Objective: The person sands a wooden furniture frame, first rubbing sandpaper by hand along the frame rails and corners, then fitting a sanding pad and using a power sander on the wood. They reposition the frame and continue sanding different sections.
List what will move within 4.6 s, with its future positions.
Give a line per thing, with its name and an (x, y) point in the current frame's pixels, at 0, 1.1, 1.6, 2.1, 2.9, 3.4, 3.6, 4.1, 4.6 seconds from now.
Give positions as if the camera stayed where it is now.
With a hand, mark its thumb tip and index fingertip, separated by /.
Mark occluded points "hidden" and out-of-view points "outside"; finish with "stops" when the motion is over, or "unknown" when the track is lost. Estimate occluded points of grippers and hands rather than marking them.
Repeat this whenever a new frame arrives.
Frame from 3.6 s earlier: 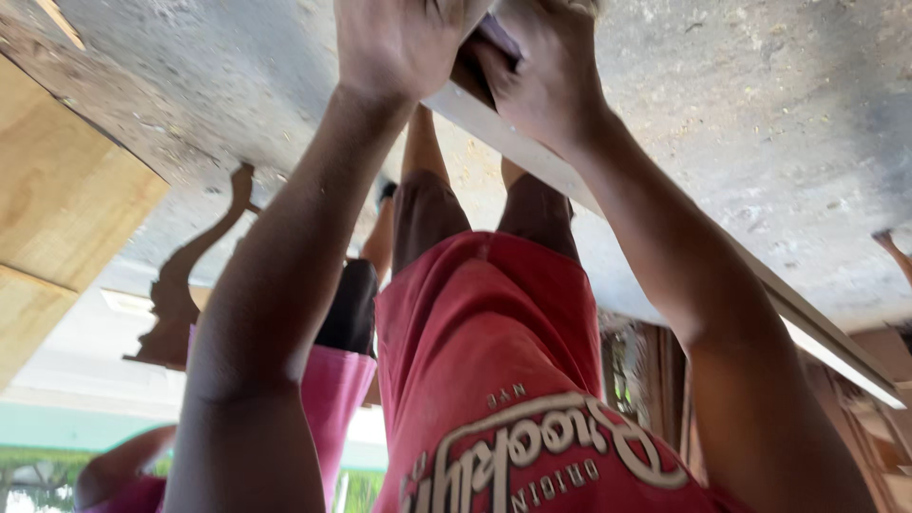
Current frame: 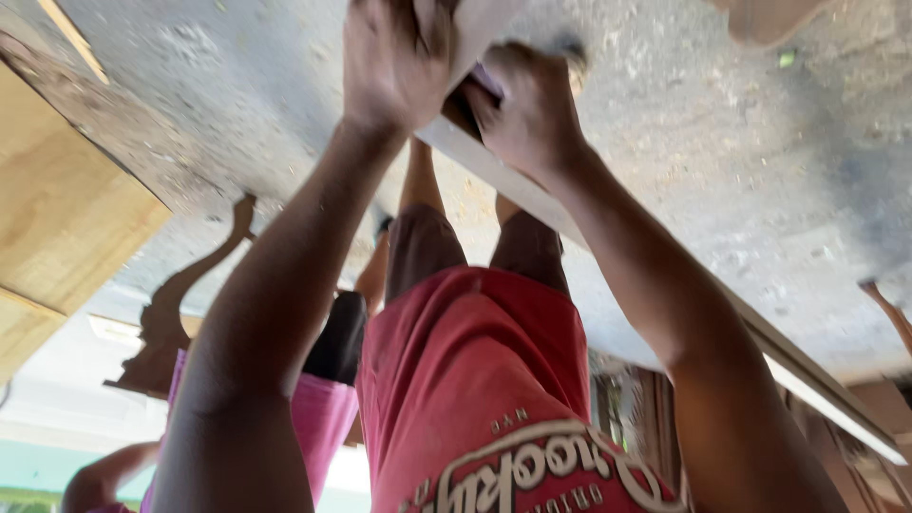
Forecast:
wooden furniture frame: hidden (425, 145) (427, 147) (436, 141) (438, 121) (436, 129) (433, 127) (467, 141) (474, 149)
purple sandpaper piece: (486, 81) (476, 94) (480, 117) (468, 112) (502, 111) (473, 107) (474, 101) (621, 170) (625, 91)
right hand: (491, 101)/(507, 101) (469, 107)/(479, 98) (463, 120)/(471, 111) (457, 116)/(464, 108) (476, 117)/(491, 124) (453, 113)/(462, 102) (444, 103)/(469, 104) (603, 158)/(626, 182) (619, 72)/(635, 72)

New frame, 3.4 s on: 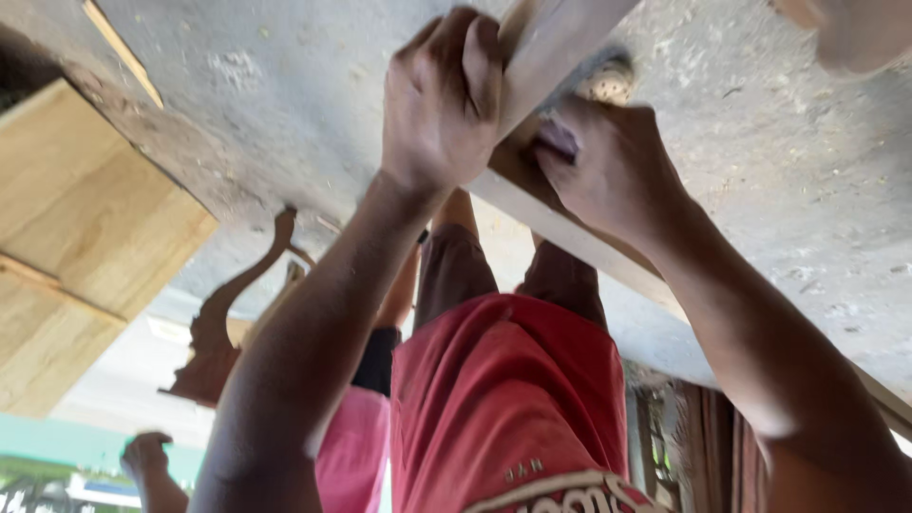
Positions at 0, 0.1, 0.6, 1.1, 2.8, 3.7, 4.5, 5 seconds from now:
wooden furniture frame: (522, 192) (517, 188) (567, 195) (574, 198) hidden (569, 187) stops
purple sandpaper piece: (557, 138) (560, 132) (785, 234) (816, 119) hidden hidden hidden hidden
yellow angle grinder with sanding pad: hidden hidden hidden hidden hidden hidden (802, 445) outside
left hand: (479, 32)/(485, 50) (475, 27)/(486, 51) (476, 5)/(483, 31) (523, 6)/(533, 10) outside (6, 7)/outside (490, 291)/(490, 285) (736, 409)/(836, 370)
right hand: (527, 147)/(541, 132) (516, 134)/(554, 136) (744, 205)/(782, 241) (798, 84)/(827, 84) unknown

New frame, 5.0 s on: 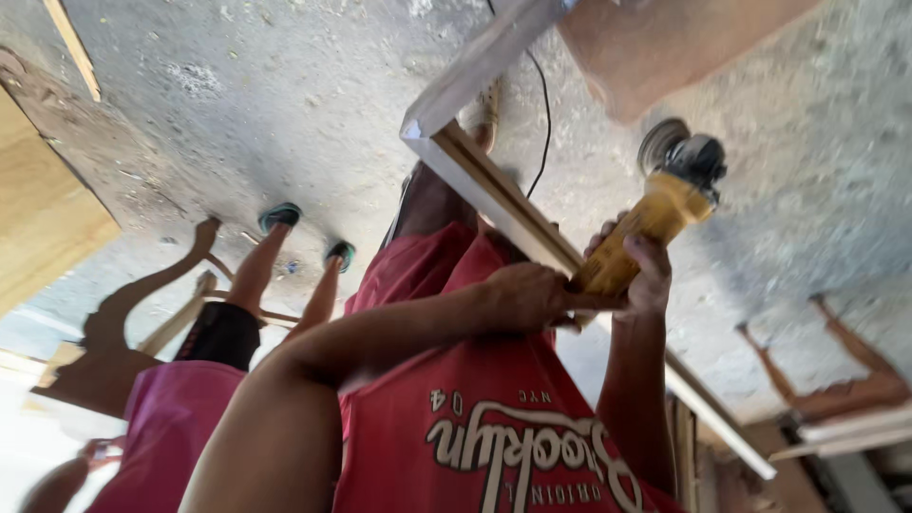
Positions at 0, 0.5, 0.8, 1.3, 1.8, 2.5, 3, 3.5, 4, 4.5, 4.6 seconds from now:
yellow angle grinder with sanding pad: (660, 214) (647, 176) (619, 168) (559, 167) (535, 171) (568, 148) (600, 123) (605, 120) (560, 158) (558, 164) (555, 167)
left hand: (573, 335)/(619, 301) (619, 308)/(649, 278) (616, 295)/(643, 271) (554, 215)/(567, 195) (533, 207)/(563, 194) (551, 184)/(580, 183) (579, 169)/(597, 173) (589, 159)/(612, 166) (557, 183)/(589, 181) (553, 201)/(581, 187) (550, 203)/(581, 190)
right hand: (631, 240)/(626, 213) (623, 222)/(617, 185) (600, 224)/(590, 188) (558, 224)/(555, 194) (542, 222)/(533, 184) (560, 206)/(555, 174) (583, 187)/(580, 154) (597, 183)/(593, 146) (568, 207)/(562, 170) (565, 215)/(552, 177) (560, 216)/(547, 177)

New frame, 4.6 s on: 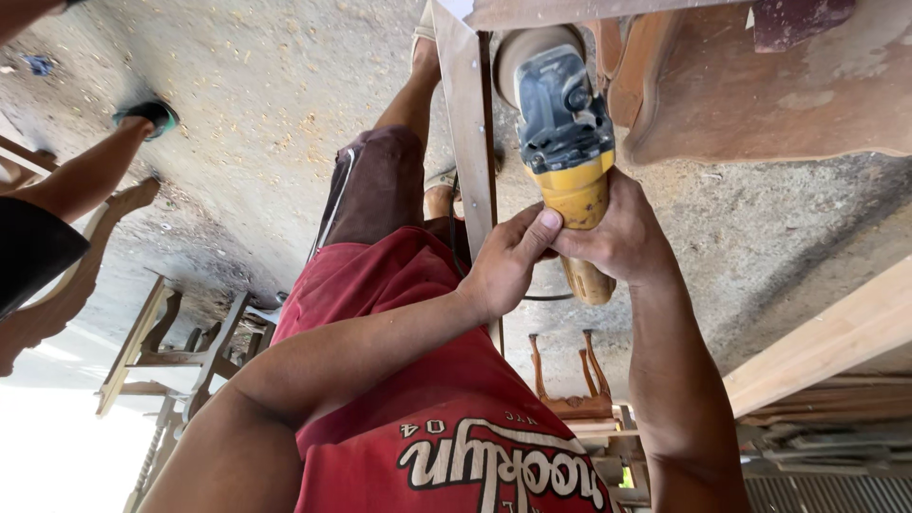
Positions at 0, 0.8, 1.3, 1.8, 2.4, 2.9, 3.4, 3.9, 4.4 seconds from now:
yellow angle grinder with sanding pad: (571, 171) (618, 161) (572, 166) (564, 176) (641, 170) (726, 158) (562, 179) (634, 170) (560, 180)
left hand: (549, 212)/(567, 207) (578, 206)/(575, 210) (553, 205)/(569, 210) (553, 209)/(567, 215) (618, 201)/(613, 208) (681, 197)/(649, 213) (544, 216)/(560, 219) (606, 203)/(593, 213) (550, 216)/(566, 223)
right hand: (554, 235)/(557, 178) (575, 228)/(584, 178) (547, 230)/(556, 182) (550, 236)/(559, 185) (601, 229)/(609, 192) (665, 216)/(669, 184) (544, 236)/(550, 185) (595, 228)/(605, 185) (552, 239)/(559, 186)

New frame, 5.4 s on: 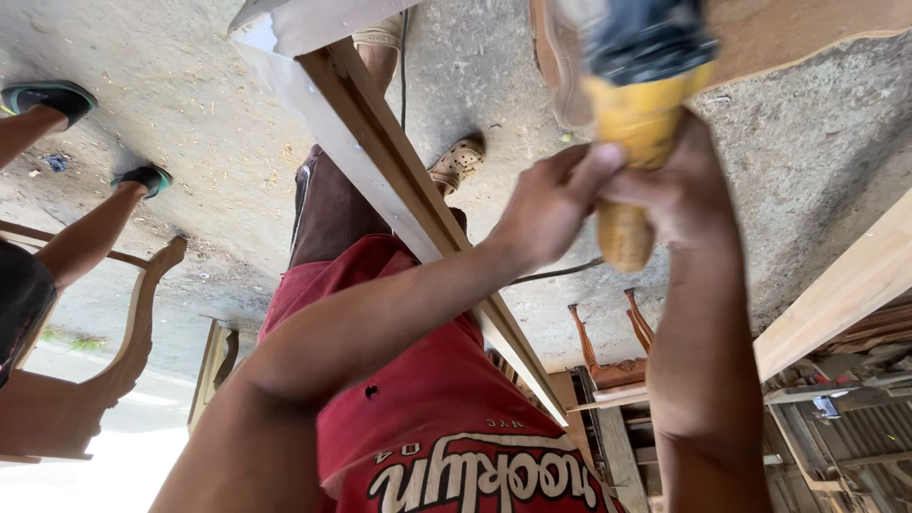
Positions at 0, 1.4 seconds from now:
yellow angle grinder with sanding pad: (644, 97) (526, 141)
left hand: (608, 148)/(607, 163) (508, 184)/(528, 183)
right hand: (601, 179)/(604, 135) (509, 207)/(508, 158)

